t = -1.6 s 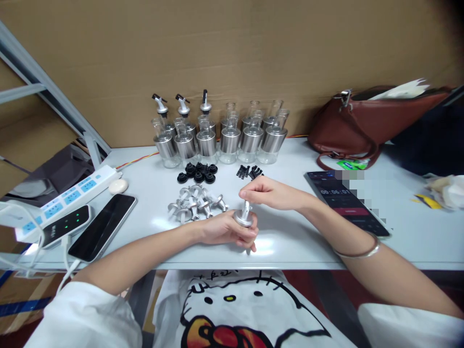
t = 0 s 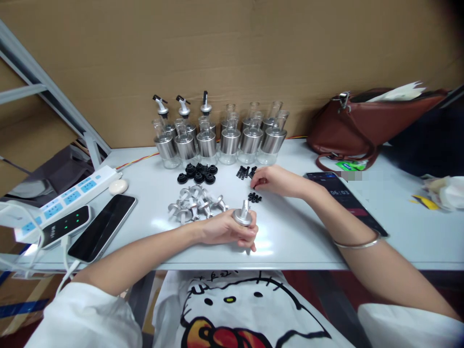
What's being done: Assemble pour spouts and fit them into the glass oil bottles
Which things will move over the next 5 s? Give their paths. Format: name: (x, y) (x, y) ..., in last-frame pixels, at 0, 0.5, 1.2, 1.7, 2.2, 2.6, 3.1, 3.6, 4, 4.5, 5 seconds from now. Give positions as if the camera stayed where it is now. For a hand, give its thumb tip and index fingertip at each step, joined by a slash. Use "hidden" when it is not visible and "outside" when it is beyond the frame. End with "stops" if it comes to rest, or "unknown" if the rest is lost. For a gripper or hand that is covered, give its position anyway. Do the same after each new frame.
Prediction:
silver pour spout: (244, 215) (244, 215) (233, 211) (230, 205) (231, 196) (228, 190) (244, 174) (245, 171) (233, 175) (222, 193) (219, 196)
black rubber stopper: hidden hidden hidden hidden hidden (222, 190) (193, 164) (195, 170) hidden hidden hidden
left hand: (259, 238)/(247, 229) (258, 238)/(245, 227) (246, 231)/(229, 228) (233, 228)/(220, 214) (221, 196)/(221, 198) (216, 184)/(217, 188) (188, 171)/(195, 162) (188, 173)/(199, 170) (191, 172)/(200, 171) (198, 165)/(201, 169) (195, 167)/(199, 169)
right hand: (257, 188)/(251, 191) (256, 188)/(248, 193) (233, 207)/(234, 211) (236, 207)/(245, 208) (235, 192)/(249, 208) (228, 182)/(248, 201) (241, 167)/(250, 183) (242, 163)/(251, 181) (234, 175)/(233, 189) (226, 195)/(227, 203) (225, 205)/(218, 200)

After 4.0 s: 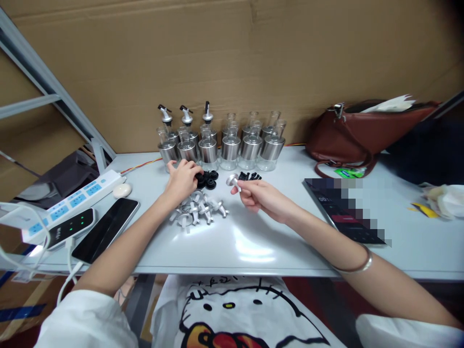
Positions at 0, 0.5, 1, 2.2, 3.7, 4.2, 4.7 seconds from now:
silver pour spout: (233, 181) (223, 198) (219, 201) hidden hidden hidden hidden
glass oil bottle with steel sleeve: (208, 136) (208, 136) (208, 136) (208, 136) (240, 133) (247, 233) (240, 263)
silver pour spout: (207, 115) (207, 115) (207, 115) (207, 115) hidden (243, 176) (247, 191)
black spout lever: (207, 106) (207, 106) (207, 106) (207, 106) hidden (238, 159) (244, 172)
black rubber stopper: (207, 122) (207, 122) (207, 122) (207, 122) (274, 46) hidden hidden
left hand: (192, 177)/(202, 176) (199, 171)/(202, 175) (197, 173)/(200, 174) (227, 202)/(222, 199) (254, 271)/(268, 206) (251, 266)/(268, 240) (216, 296)/(255, 284)
right hand: (234, 180)/(233, 194) (226, 200)/(227, 207) (225, 210)/(218, 204) (230, 196)/(226, 201) outside (218, 188)/(228, 183) (242, 216)/(243, 203)

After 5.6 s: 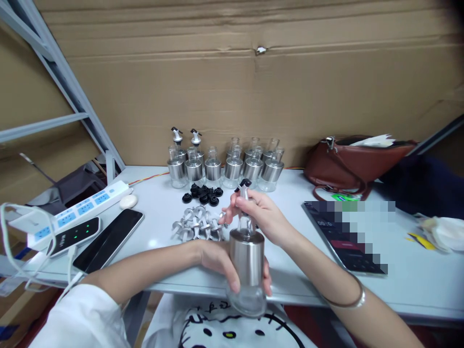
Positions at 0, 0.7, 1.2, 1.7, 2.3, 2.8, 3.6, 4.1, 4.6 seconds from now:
glass oil bottle with steel sleeve: (247, 261) (249, 256) (250, 252) (253, 258) (248, 253) (228, 171) (211, 165) (215, 161) (215, 161)
silver pour spout: (244, 195) (242, 194) (240, 191) (242, 191) (258, 191) (242, 98) (215, 131) (211, 147) (228, 216)
black spout lever: (244, 184) (238, 183) (236, 182) (233, 188) (253, 177) (242, 91) (213, 124) (204, 142) (221, 210)
black rubber stopper: (242, 205) (242, 201) (242, 199) (246, 197) (258, 204) (236, 113) (221, 141) (215, 151) (237, 224)
left hand: (235, 298)/(266, 278) (247, 292)/(269, 269) (246, 286)/(269, 266) (251, 293)/(272, 272) (247, 285)/(269, 268) (253, 274)/(277, 249) (257, 259)/(275, 253) (257, 259)/(275, 256) (257, 248)/(275, 254)
right hand: (232, 198)/(233, 207) (236, 199)/(236, 201) (248, 182)/(232, 194) (245, 174)/(233, 200) (274, 189)/(250, 194) (239, 96)/(233, 112) (205, 130)/(211, 133) (204, 149)/(207, 147) (230, 222)/(227, 220)

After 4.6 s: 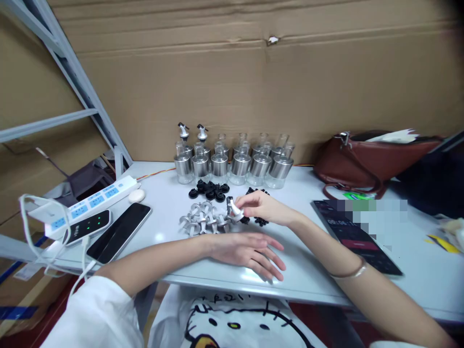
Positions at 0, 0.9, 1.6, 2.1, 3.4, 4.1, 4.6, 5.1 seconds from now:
silver pour spout: (236, 211) (251, 226) (256, 229) (251, 229) (255, 236) (250, 234) (248, 232) (247, 231)
black spout lever: (229, 205) (252, 214) (254, 217) (248, 217) (266, 194) hidden hidden hidden
left hand: (265, 244)/(283, 250) (263, 233)/(243, 254) (261, 239)/(262, 246) (257, 252)/(244, 243) (263, 263)/(257, 250) (251, 252)/(246, 246) (248, 250)/(245, 244) (249, 247)/(244, 243)
right hand: (238, 217)/(234, 215) (251, 227)/(244, 219) (247, 231)/(258, 221) (249, 238)/(248, 220) (269, 189)/(271, 201) (248, 217)/(244, 219) (243, 212)/(242, 219) (241, 211)/(243, 221)

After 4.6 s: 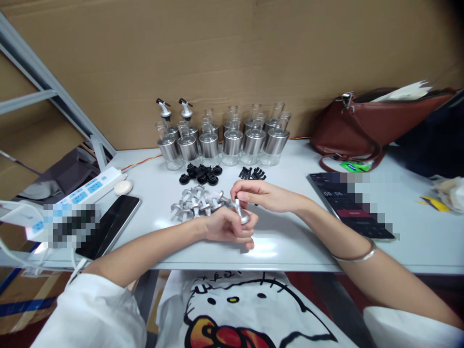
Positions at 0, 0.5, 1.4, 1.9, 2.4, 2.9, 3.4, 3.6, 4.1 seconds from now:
silver pour spout: (241, 215) (240, 214) (245, 218) (242, 217) (243, 219) (246, 228) stops
tiny black spout cap: hidden hidden hidden (238, 197) (240, 186) (245, 204) (245, 204) (243, 204) (246, 185)
left hand: (242, 234)/(239, 227) (242, 230)/(237, 227) (245, 236)/(241, 231) (238, 237)/(240, 228) (241, 242)/(244, 232) (250, 254)/(249, 243) stops
right hand: (234, 195)/(235, 202) (233, 194)/(236, 204) (232, 194)/(257, 203) (236, 190)/(243, 201) (239, 187)/(243, 186) (247, 194)/(245, 198) (247, 200)/(246, 205) (247, 201)/(243, 205) (251, 187)/(247, 188)

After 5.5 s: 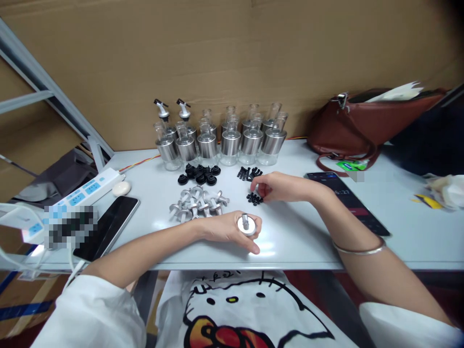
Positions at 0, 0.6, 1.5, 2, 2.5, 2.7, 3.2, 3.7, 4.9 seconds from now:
silver pour spout: (246, 224) (242, 212) (246, 231) (240, 194) (238, 186) (246, 175) (249, 165) (249, 164) (221, 201)
black rubber stopper: hidden hidden hidden (235, 195) (230, 186) (217, 172) (198, 160) (200, 164) hidden
left hand: (264, 260)/(250, 236) (266, 230)/(246, 223) (258, 261)/(230, 250) (228, 202)/(224, 208) (228, 175)/(222, 183) (225, 163)/(217, 177) (187, 158)/(197, 156) (194, 160)/(198, 159) (203, 218)/(207, 184)
right hand: (268, 198)/(252, 196) (237, 212)/(256, 206) (234, 224)/(257, 233) (239, 185)/(259, 202) (230, 182)/(251, 197) (239, 169)/(259, 189) (251, 152)/(262, 175) (253, 150)/(258, 175) (230, 203)/(226, 202)

